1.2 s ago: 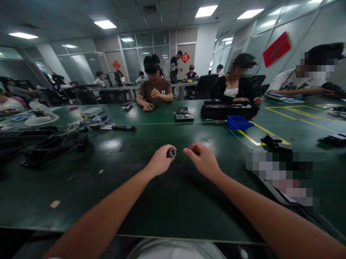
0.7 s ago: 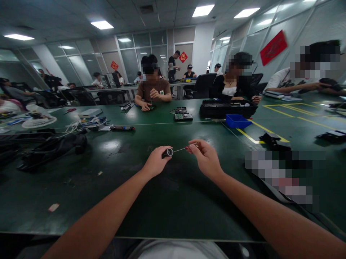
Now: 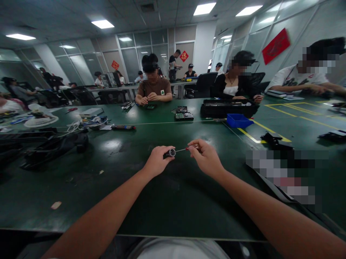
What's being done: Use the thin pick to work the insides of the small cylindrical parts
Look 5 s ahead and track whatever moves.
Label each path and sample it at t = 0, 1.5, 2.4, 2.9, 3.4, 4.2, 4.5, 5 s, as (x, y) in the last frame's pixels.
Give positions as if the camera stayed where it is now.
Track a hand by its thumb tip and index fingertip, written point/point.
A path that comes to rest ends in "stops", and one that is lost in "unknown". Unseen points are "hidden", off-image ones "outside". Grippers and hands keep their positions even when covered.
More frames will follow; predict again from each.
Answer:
right hand: (189, 147)/(189, 148) (193, 141)/(191, 144) (193, 145)/(189, 144) (194, 139)/(192, 143) (195, 140)/(192, 144) (191, 143)/(189, 149) (192, 144)/(188, 146) (196, 138)/(195, 143)

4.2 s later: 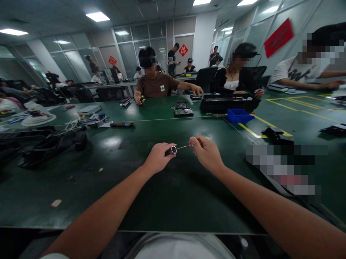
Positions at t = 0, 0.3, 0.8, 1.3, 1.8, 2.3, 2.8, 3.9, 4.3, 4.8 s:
thin metal pick with red handle: (187, 146) (186, 147) (188, 143) (187, 144) (186, 146) (191, 141) (188, 144) (188, 145) (189, 146) (188, 138)
right hand: (190, 139)/(189, 145) (192, 140)/(187, 142) (196, 134)/(195, 139) (193, 136)/(191, 140) (191, 139)/(189, 144) (198, 132)/(198, 137) (195, 136)/(192, 139) (192, 139)/(190, 142) (192, 140)/(189, 142) (193, 139)/(190, 136)

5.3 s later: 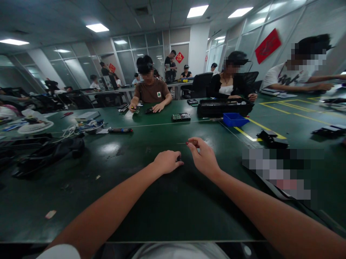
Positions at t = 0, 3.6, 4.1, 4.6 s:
black cylindrical part with silver rim: hidden hidden (150, 155) (168, 154)
right hand: (190, 144)/(187, 141) (186, 146)/(184, 144) (184, 147)/(184, 149) (195, 141)/(191, 141)

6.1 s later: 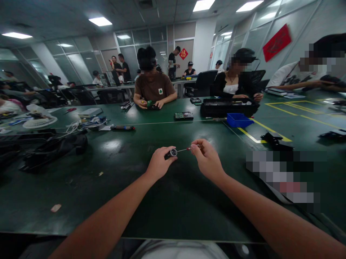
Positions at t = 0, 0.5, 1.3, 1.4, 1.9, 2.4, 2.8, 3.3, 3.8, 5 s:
right hand: (192, 145)/(190, 145) (197, 139)/(194, 143) (190, 147)/(188, 147) (190, 147)/(188, 151) (192, 146)/(188, 145) (192, 145)/(189, 144) (198, 138)/(196, 142) (194, 141)/(191, 144) (192, 145)/(189, 150) (196, 140)/(193, 143)

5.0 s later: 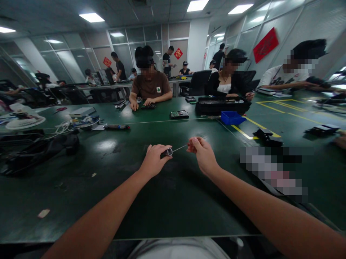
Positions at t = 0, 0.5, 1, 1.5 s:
black cylindrical part with silver rim: (167, 153) (168, 153) (166, 152) (160, 147)
left hand: (170, 156)/(172, 147) (170, 157)/(174, 149) (169, 155)/(171, 147) (166, 148)/(164, 142)

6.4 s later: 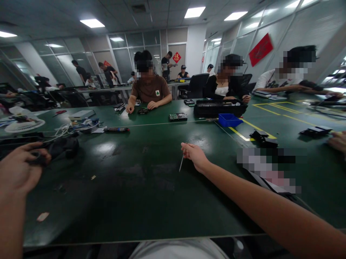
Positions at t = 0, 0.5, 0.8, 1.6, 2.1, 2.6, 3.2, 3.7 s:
thin metal pick with red handle: (182, 159) (178, 156) (182, 153) (178, 151) (178, 153) (179, 150) (181, 149) (179, 151)
black cylindrical part with silver rim: (38, 158) (154, 149) (161, 159) (164, 156) stops
left hand: (42, 153)/(48, 144) (157, 157)/(156, 140) (164, 163)/(168, 156) (168, 161)/(170, 151) stops
right hand: (181, 144)/(182, 150) (183, 148)/(182, 150) (186, 144)/(186, 147) (183, 145)/(183, 151) (182, 147)/(180, 150) (185, 144)/(184, 146) (187, 141)/(186, 144) (182, 146)/(184, 151)

